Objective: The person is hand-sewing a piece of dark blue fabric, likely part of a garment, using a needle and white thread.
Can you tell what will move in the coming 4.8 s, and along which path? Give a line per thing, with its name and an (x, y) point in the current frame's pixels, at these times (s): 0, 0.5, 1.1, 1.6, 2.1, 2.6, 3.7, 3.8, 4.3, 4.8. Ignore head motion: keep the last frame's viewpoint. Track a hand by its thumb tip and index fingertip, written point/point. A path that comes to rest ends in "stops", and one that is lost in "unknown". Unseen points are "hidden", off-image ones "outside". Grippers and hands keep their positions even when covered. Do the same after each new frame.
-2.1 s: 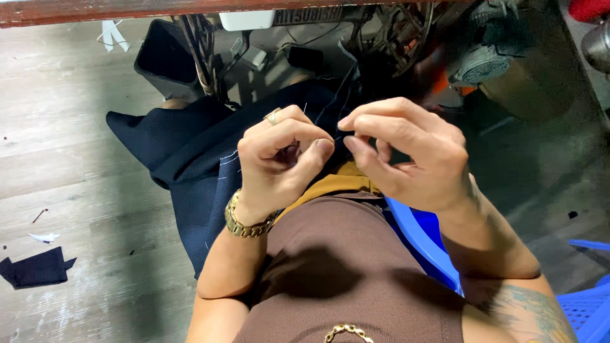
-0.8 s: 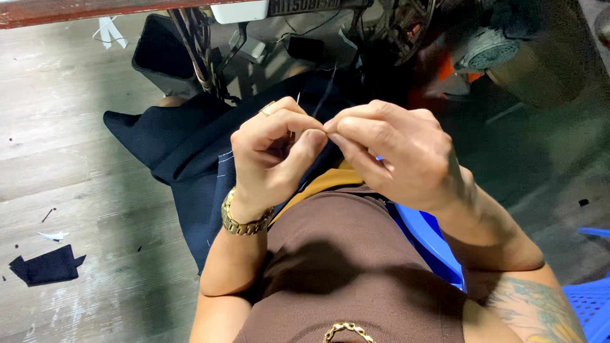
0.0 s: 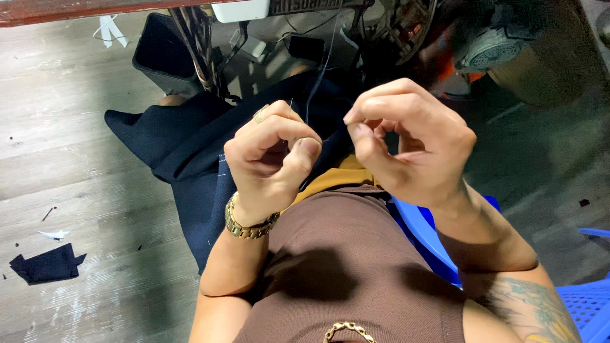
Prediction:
sewing needle with thread: (291, 104) (297, 102) (292, 64) outside outside outside outside outside outside outside
left hand: (315, 136)/(316, 149) (319, 133)/(318, 145) (314, 90)/(313, 104) outside/(309, 19) outside outside outside outside outside outside
right hand: (354, 119)/(356, 120) (333, 136)/(337, 125) (324, 98)/(335, 75) (319, 18)/outside outside outside outside outside outside outside

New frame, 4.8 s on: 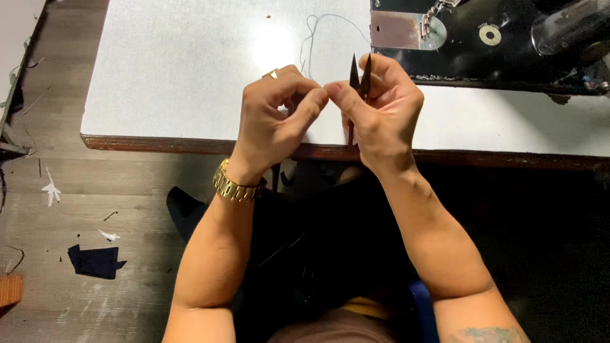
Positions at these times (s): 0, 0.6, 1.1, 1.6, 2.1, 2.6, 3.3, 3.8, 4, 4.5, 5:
sewing needle with thread: (303, 69) (168, 177) (67, 259) (103, 267) hidden hidden (234, 93) (218, 133) (217, 132) (179, 150) (127, 172)
red-handled thread snips: (357, 95) (442, 79) (442, 79) (442, 79) (442, 79) (442, 79) (442, 79) (427, 62) (435, 62) (369, 71) (362, 76)
left hand: (327, 93)/(321, 105) (262, 232)/(214, 155) (70, 269)/(81, 256) (113, 271)/(115, 269) (108, 304)/(152, 288) (47, 250)/(55, 267) (230, 88)/(238, 103) (221, 140)/(231, 142) (222, 140)/(230, 140) (181, 152)/(193, 155) (131, 173)/(139, 169)
right hand: (329, 86)/(354, 66) (283, 265)/(292, 154) (419, 237)/(410, 244) (425, 238)/(436, 254) (347, 298)/(345, 298) (493, 204)/(498, 194) (514, 116)/(540, 134) (425, 69)/(441, 67) (434, 73)/(457, 84) (366, 80)/(373, 80) (364, 83)/(372, 87)

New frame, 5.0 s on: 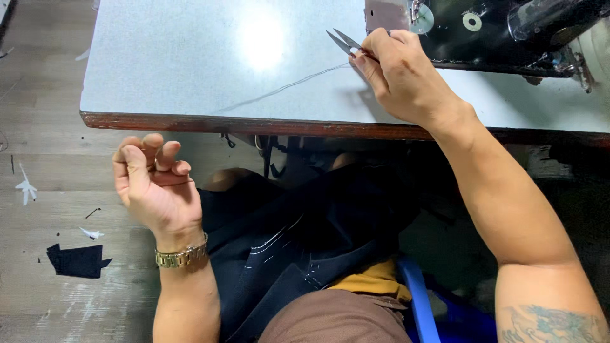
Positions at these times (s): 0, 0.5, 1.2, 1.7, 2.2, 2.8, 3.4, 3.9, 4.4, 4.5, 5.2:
sewing needle with thread: (126, 147) hidden hidden hidden (175, 120) (171, 118) (170, 132) outside hidden hidden hidden
red-handled thread snips: (358, 52) (368, 76) (382, 79) outside outside (230, 32) (377, 16) (463, 64) stops
left hand: (130, 148)/(138, 144) (221, 95)/(247, 52) (168, 30)/outside (186, 64)/(161, 11) (171, 127)/(173, 119) (168, 125)/(172, 117) (164, 140)/(172, 133) outside (137, 286)/(130, 271) (207, 281)/(213, 273) (271, 337)/(268, 335)
right hand: (360, 59)/(368, 63) (371, 81)/(369, 77) (388, 89)/(389, 85) (196, 28)/(239, 7) outside (224, 44)/(238, 23) (355, 19)/(375, 10) (338, 189)/(337, 193) unknown

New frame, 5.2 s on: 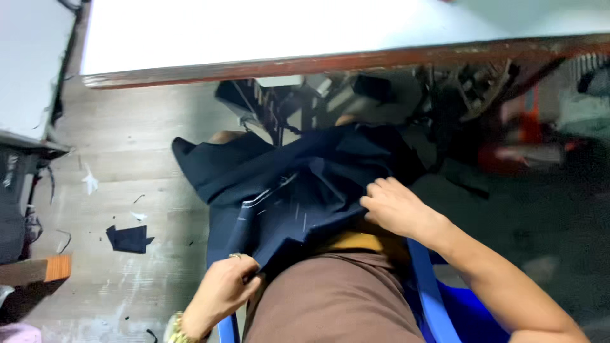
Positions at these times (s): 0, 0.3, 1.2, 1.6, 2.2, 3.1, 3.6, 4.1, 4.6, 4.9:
dark blue fabric garment: (295, 195) (335, 223) (289, 203) (282, 202) (293, 200) (297, 206) (303, 198) stops
sewing needle with thread: hidden hidden hidden hidden hidden hidden (387, 243) (356, 197) (367, 194) (367, 194)
left hand: (257, 281)/(254, 278) (218, 341)/(224, 324) (236, 258)/(239, 255) (295, 261)/(300, 246) (351, 240)/(353, 237) (110, 212)/(123, 214) (374, 241)/(382, 239) (349, 197)/(353, 196) (354, 199)/(362, 196) (353, 199)/(362, 196)
right hand: (366, 220)/(372, 212) (481, 193)/(500, 208) (330, 192)/(320, 183) (327, 173)/(310, 174) (345, 193)/(352, 199) (369, 188)/(372, 199) (377, 190)/(384, 181) (378, 193)/(386, 188) (379, 197)/(383, 190) (377, 197)/(382, 189)

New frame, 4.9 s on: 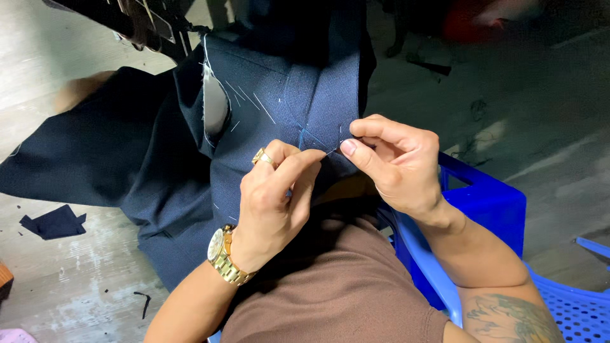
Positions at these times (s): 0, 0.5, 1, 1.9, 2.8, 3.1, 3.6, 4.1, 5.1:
dark blue fabric garment: (234, 148) (232, 149) (231, 148) (232, 151) (232, 157) (224, 171) (238, 172) (238, 162) (238, 159)
sewing needle with thread: (331, 152) (331, 153) (332, 153) (336, 159) (333, 167) (335, 208) hidden hidden (331, 168)
left hand: (312, 162)/(325, 157) (312, 163)/(325, 157) (310, 162)/(325, 157) (317, 159)/(331, 161) (319, 174)/(326, 168) (323, 203)/(336, 211) outside/(10, 330) (6, 240)/(9, 222) (326, 182)/(329, 181)
right hand: (343, 145)/(349, 129) (345, 146)/(350, 129) (343, 145)/(349, 128) (346, 153)/(349, 141) (334, 162)/(336, 147) (341, 165)/(330, 160) (346, 150)/(345, 165) (336, 171)/(342, 138) (346, 166)/(353, 136)

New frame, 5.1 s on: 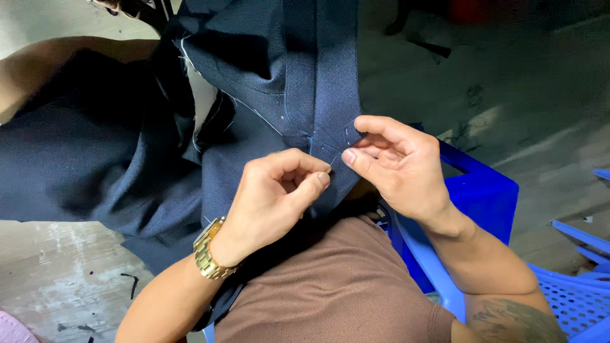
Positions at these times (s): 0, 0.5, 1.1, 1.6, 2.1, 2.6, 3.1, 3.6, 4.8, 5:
sewing needle with thread: (333, 162) (338, 156) (339, 157) (341, 156) (343, 154) (344, 154) (345, 155) (330, 160) hidden hidden
left hand: (327, 177)/(329, 176) (334, 171)/(335, 171) (333, 170)/(336, 170) (329, 165)/(339, 165) (331, 162)/(341, 162) (332, 162)/(340, 160) (334, 158)/(342, 159) (325, 156)/(327, 161) (160, 335)/(161, 325) (14, 250)/(17, 256)
right hand: (347, 158)/(355, 125) (352, 146)/(363, 129) (352, 148)/(364, 131) (353, 144)/(363, 124) (356, 144)/(364, 124) (353, 148)/(362, 125) (353, 148)/(361, 126) (353, 149)/(366, 127) (341, 149)/(342, 131) (338, 150)/(338, 133)

